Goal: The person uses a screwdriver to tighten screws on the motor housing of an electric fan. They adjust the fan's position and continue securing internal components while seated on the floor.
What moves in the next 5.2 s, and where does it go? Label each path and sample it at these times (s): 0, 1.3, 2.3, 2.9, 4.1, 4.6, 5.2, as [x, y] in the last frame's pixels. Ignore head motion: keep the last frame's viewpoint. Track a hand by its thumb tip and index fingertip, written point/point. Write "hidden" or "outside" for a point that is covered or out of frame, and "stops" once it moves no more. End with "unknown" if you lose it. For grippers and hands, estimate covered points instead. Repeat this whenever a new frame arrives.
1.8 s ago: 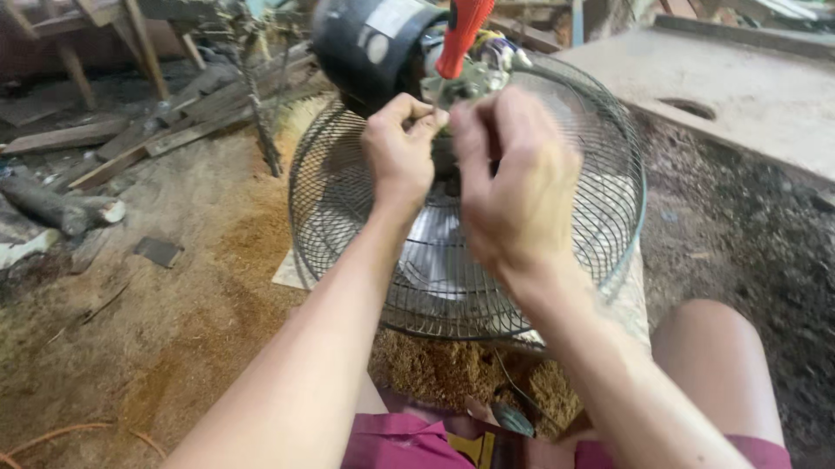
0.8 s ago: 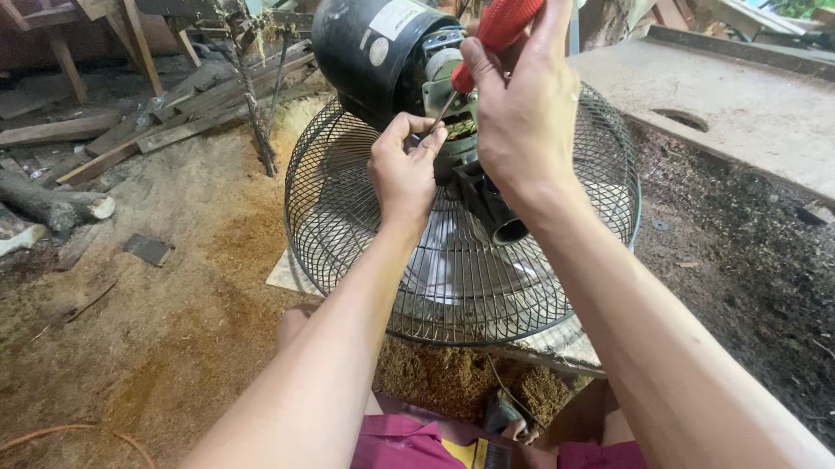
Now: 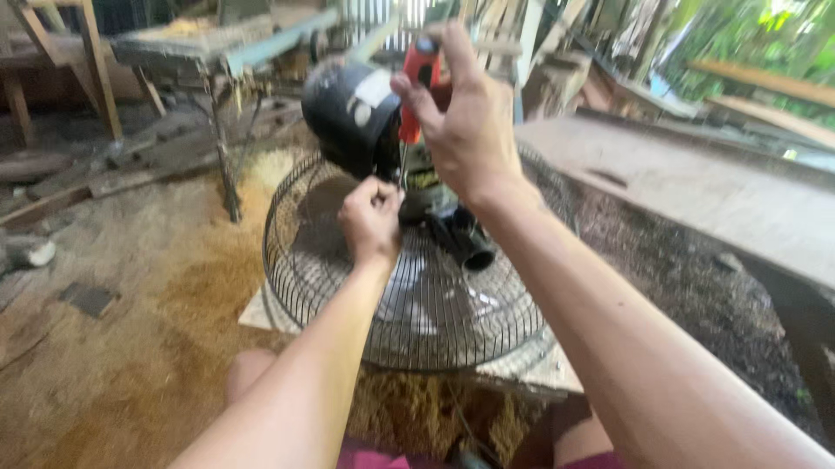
red-handled screwdriver: [412, 117] [415, 125] [429, 129] [420, 128] [413, 130] [404, 130] [418, 136]
right hand: [395, 72]/[421, 37] [413, 81]/[421, 76] [460, 89]/[449, 28] [442, 75]/[428, 18] [403, 86]/[407, 70] [394, 93]/[388, 74] [424, 77]/[415, 37]

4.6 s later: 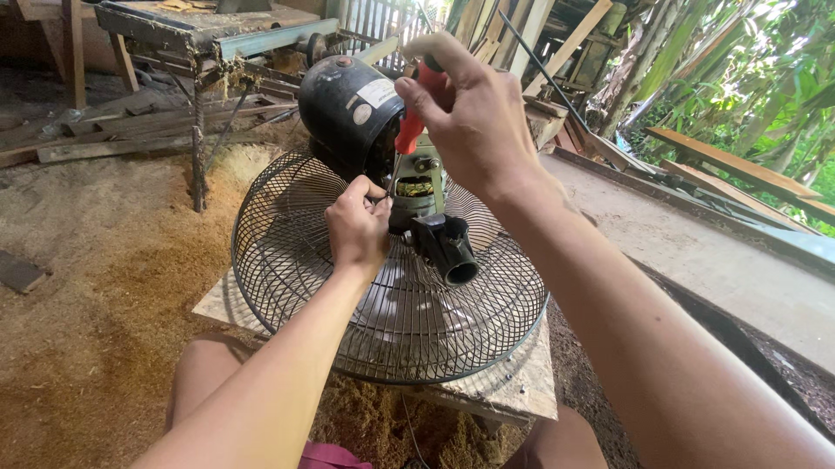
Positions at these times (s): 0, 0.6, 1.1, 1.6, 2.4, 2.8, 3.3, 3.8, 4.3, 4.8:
red-handled screwdriver: [411, 128] [427, 135] [421, 133] [425, 140] [413, 140] [423, 148] [424, 142] [417, 143] [417, 145] [431, 138]
right hand: [408, 87]/[403, 68] [443, 76]/[439, 34] [433, 88]/[449, 36] [447, 97]/[434, 52] [419, 110]/[417, 78] [451, 111]/[438, 41] [429, 94]/[447, 87] [422, 99]/[426, 90] [413, 116]/[418, 82] [443, 95]/[462, 98]

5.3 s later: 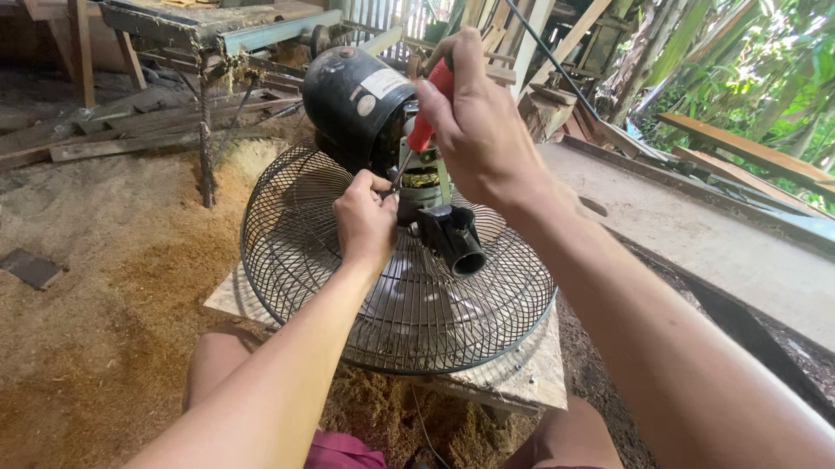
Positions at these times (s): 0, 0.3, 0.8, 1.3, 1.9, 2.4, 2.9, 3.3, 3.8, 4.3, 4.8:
red-handled screwdriver: [423, 128] [420, 125] [418, 131] [413, 135] [404, 133] [419, 131] [428, 135] [435, 141] [417, 135] [427, 136] [433, 137]
right hand: [421, 75]/[436, 69] [406, 80]/[438, 66] [427, 72]/[429, 80] [423, 89]/[423, 88] [403, 89]/[402, 70] [414, 89]/[432, 76] [428, 94]/[451, 78] [430, 98]/[456, 87] [407, 110]/[423, 84] [432, 90]/[450, 82] [433, 101]/[449, 87]

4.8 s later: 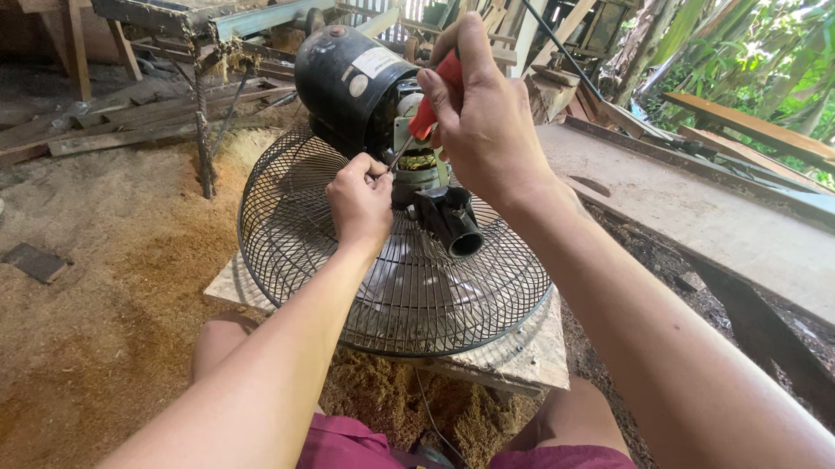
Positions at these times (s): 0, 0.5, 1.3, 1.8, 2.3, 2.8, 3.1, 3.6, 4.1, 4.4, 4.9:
red-handled screwdriver: [427, 113] [408, 100] [420, 101] [433, 110] [429, 106] [432, 114] [431, 119] [433, 105] [412, 106] [411, 102] [412, 97]
right hand: [426, 75]/[442, 60] [401, 48]/[414, 41] [416, 109]/[432, 98] [434, 125]/[438, 113] [435, 121]/[435, 107] [434, 130]/[428, 113] [430, 122]/[444, 117] [451, 115]/[433, 100] [401, 98]/[395, 100] [403, 94]/[413, 94] [414, 96]/[422, 89]

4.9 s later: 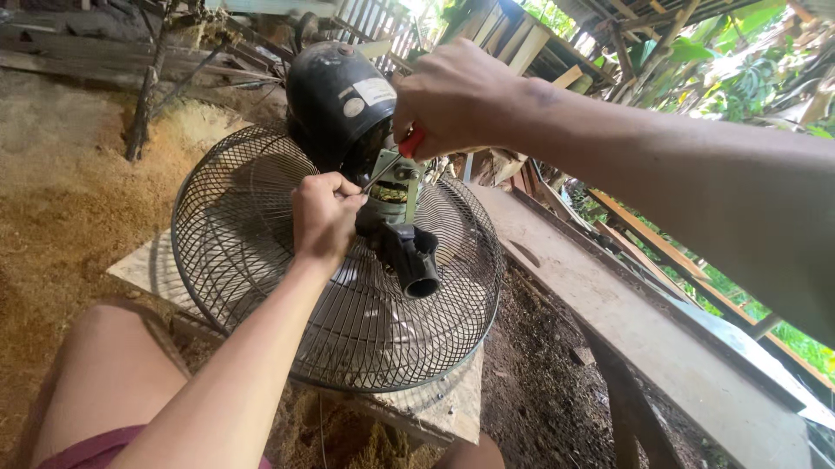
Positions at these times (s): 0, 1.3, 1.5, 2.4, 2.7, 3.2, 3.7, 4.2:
red-handled screwdriver: [410, 143] [448, 257] [454, 328] [438, 356] [439, 361] [452, 375] [472, 381] [509, 387]
black electric fan with wire cage: [352, 228] [352, 228] [369, 235] [361, 237] [365, 236] stops
left hand: [361, 193]/[362, 199] [349, 230]/[360, 234] [354, 273]/[365, 257] [393, 300]/[407, 287] [393, 305]/[404, 297] [386, 286]/[408, 274] [395, 234]/[424, 244] [422, 232]/[431, 250]
right hand: [412, 143]/[421, 138] [453, 263]/[445, 269] [453, 273]/[443, 285] [415, 327]/[408, 332] [414, 336]/[405, 346] [445, 338]/[437, 320] [469, 339]/[459, 340] [513, 353]/[503, 356]

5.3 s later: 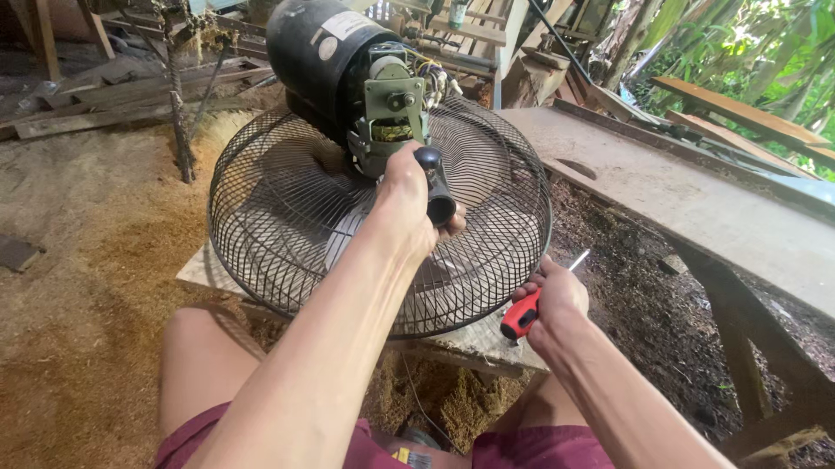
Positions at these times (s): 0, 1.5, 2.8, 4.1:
red-handled screwdriver: [538, 300] [553, 251] [501, 150] [462, 164]
left hand: [411, 146]/[431, 179] [384, 160]/[399, 184] [272, 176]/[292, 175] [373, 158]/[383, 156]
right hand: [548, 260]/[537, 267] [547, 216]/[539, 223] [476, 135]/[466, 157] [429, 141]/[426, 150]

